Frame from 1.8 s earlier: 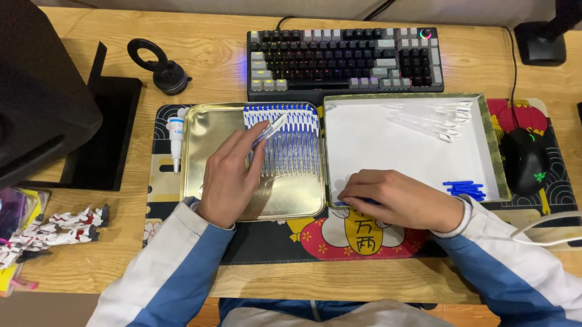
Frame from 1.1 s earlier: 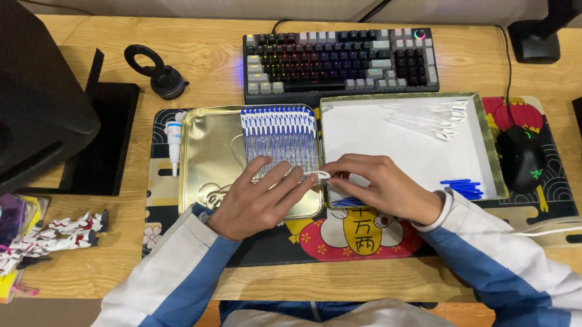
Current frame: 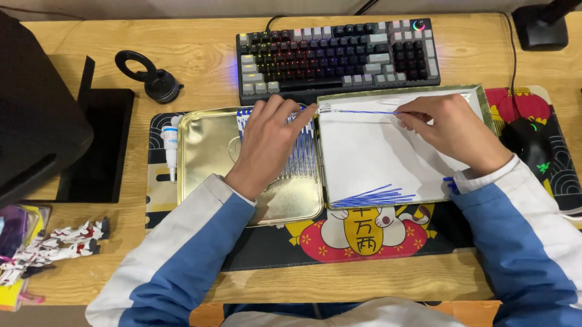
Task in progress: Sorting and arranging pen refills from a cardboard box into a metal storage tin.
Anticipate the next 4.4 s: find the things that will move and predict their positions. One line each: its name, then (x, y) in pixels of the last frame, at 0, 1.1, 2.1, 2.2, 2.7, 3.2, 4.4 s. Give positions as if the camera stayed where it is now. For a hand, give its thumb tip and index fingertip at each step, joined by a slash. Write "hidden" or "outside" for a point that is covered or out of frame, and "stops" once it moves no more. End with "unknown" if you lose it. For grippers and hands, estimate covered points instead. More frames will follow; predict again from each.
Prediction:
clear pen with white clip: (311, 109) (312, 109) (342, 150) (345, 153) (415, 105) (421, 106) hidden
thin blue ink refill: (366, 112) (361, 196) hidden hidden hidden hidden hidden
left hand: (285, 122)/(312, 105) (282, 120)/(304, 100) (324, 152)/(346, 132) (327, 158)/(350, 138) (365, 221)/(361, 195) (362, 219)/(349, 214) (246, 151)/(242, 138)
right hand: (401, 118)/(395, 112) (375, 201)/(363, 197) (358, 157)/(352, 149) (356, 158)/(353, 151) (424, 109)/(430, 104) (437, 106)/(440, 103) (328, 159)/(324, 156)

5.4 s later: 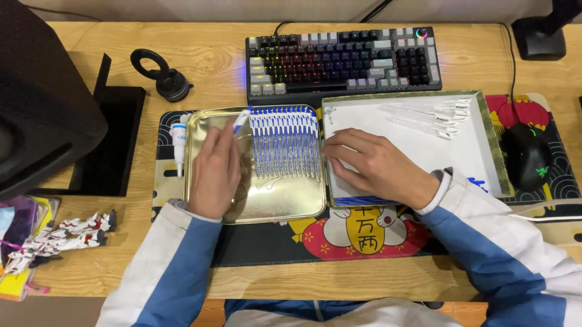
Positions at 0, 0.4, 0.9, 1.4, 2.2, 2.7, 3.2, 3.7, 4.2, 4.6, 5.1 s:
clear pen with white clip: (237, 126) (300, 157) (302, 156) (304, 156) (306, 172) (311, 176) (315, 176) (339, 163) (323, 127) (320, 116) (316, 110)
blue pen plunger: (248, 109) (317, 142) (318, 139) (316, 140) (363, 155) (445, 181) hidden hidden hidden hidden hidden
thin blue ink refill: hidden hidden hidden hidden hidden hidden hidden hidden (365, 129) (368, 118) (375, 112)
left hand: (233, 145)/(237, 120) (290, 171)/(302, 147) (292, 176)/(301, 148) (294, 181)/(301, 152) (287, 182)/(305, 164) (300, 186)/(311, 168) (294, 184)/(314, 166) (326, 166)/(344, 165) (306, 135)/(328, 129) (289, 130)/(320, 108) (284, 126)/(316, 102)
right hand: (329, 158)/(324, 157) (305, 205)/(295, 204) (304, 199)/(297, 196) (304, 197)/(303, 200) (382, 166)/(377, 153) (464, 185)/(457, 176) (391, 188)/(381, 163) (355, 170)/(343, 159) (386, 139)/(381, 132) (398, 128)/(396, 135) (406, 125)/(402, 130)

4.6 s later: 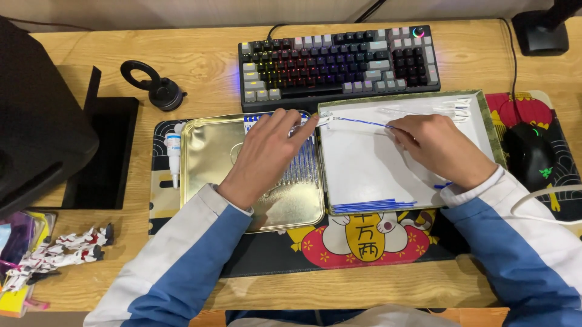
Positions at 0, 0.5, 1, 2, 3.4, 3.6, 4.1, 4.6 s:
clear pen with white clip: (314, 123) (309, 117) (310, 116) (363, 139) (421, 108) hidden hidden hidden
thin blue ink refill: (364, 123) (370, 116) (363, 199) hidden hidden hidden hidden hidden
left hand: (282, 138)/(313, 115) (278, 134)/(309, 109) (276, 133)/(307, 108) (326, 155)/(345, 136) (298, 145)/(304, 123) (260, 142)/(260, 121) (244, 146)/(240, 134) (243, 147)/(241, 136)
right hand: (394, 132)/(393, 138) (402, 129)/(399, 134) (380, 194)/(367, 181) (379, 150)/(378, 138) (440, 108)/(448, 105) (411, 115)/(418, 121) (352, 148)/(358, 151) (346, 153)/(353, 158)

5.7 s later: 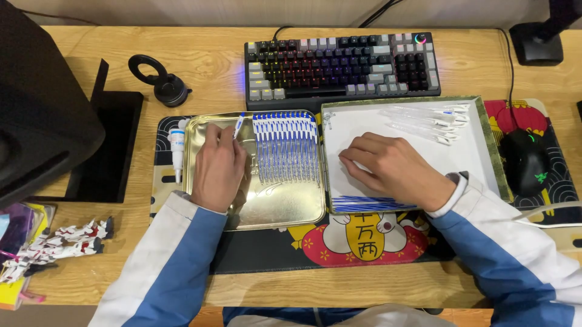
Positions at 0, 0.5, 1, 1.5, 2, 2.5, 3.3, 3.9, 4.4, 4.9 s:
clear pen with white clip: (236, 132) (302, 157) (299, 157) (302, 157) (307, 166) (306, 160) (309, 164) (342, 160) (324, 129) (318, 119)
blue pen plunger: (243, 114) (316, 142) (312, 140) (312, 142) (324, 161) (355, 150) (457, 184) hidden hidden hidden
left hand: (236, 144)/(235, 132) (294, 173)/(302, 151) (293, 172)/(299, 148) (294, 178)/(299, 152) (292, 172)/(306, 158) (288, 170)/(300, 155) (293, 176)/(305, 157) (326, 159)/(340, 158) (309, 129)/(325, 127) (302, 122)/(315, 117)
right hand: (343, 161)/(347, 165) (300, 201)/(299, 202) (299, 201)/(304, 202) (296, 207)/(301, 205) (333, 155)/(326, 157) (372, 158)/(372, 146) (464, 196)/(456, 181) (354, 171)/(346, 146) (370, 142)/(366, 137) (372, 139)/(367, 134)

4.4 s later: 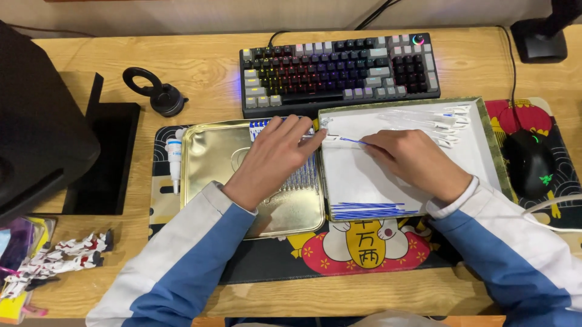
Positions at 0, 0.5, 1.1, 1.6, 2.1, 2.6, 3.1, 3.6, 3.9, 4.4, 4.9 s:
clear pen with white clip: (320, 137) (314, 128) (313, 120) (310, 119) (310, 121) (311, 121) (314, 123) (339, 148) (343, 152) (436, 112) (432, 119)
thin blue ink refill: (353, 141) (350, 134) (350, 125) (351, 121) (356, 125) (362, 201) hidden hidden hidden hidden hidden
left hand: (305, 138)/(322, 135) (297, 130)/(311, 125) (292, 127)/(308, 117) (291, 127)/(306, 117) (290, 131)/(305, 118) (289, 132)/(305, 117) (293, 133)/(309, 119) (330, 153)/(352, 122) (332, 156)/(354, 126) (302, 130)/(315, 95) (300, 134)/(308, 106)
right hand: (368, 149)/(364, 143) (370, 145)/(365, 140) (369, 136)/(366, 132) (372, 132)/(371, 130) (372, 133)/(374, 132) (356, 183)/(346, 163) (343, 160)/(333, 142) (344, 151)/(343, 146) (350, 153)/(349, 153) (444, 121)/(446, 112) (447, 127)/(447, 115)

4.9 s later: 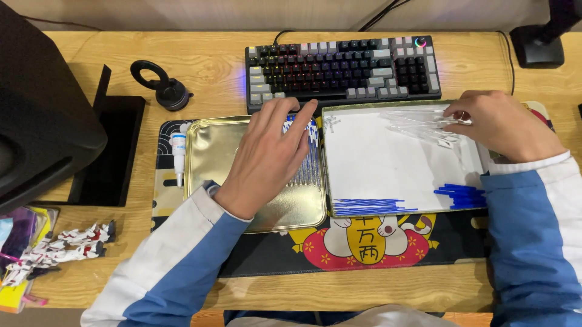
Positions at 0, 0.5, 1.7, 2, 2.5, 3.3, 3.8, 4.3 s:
clear pen with white clip and blue top: (257, 147) (257, 147) (257, 147) (257, 147) (257, 147) (257, 147) (250, 135) (243, 134)
clear pen with white clip and blue top: hidden (261, 150) (261, 150) (261, 150) (261, 150) (261, 150) (258, 140) (252, 139)
left hand: (304, 131)/(312, 104) (238, 135)/(222, 125) (244, 144)/(219, 156) (245, 146)/(223, 158) (251, 139)/(230, 158) (250, 149)/(251, 136) (254, 160)/(261, 142) (252, 157)/(255, 142)
right hand: (447, 129)/(447, 117) (436, 143)/(439, 136) (446, 147)/(454, 144) (437, 154)/(450, 148) (423, 150)/(436, 145) (396, 154)/(406, 153) (389, 158)/(395, 155) (391, 160)/(394, 155)

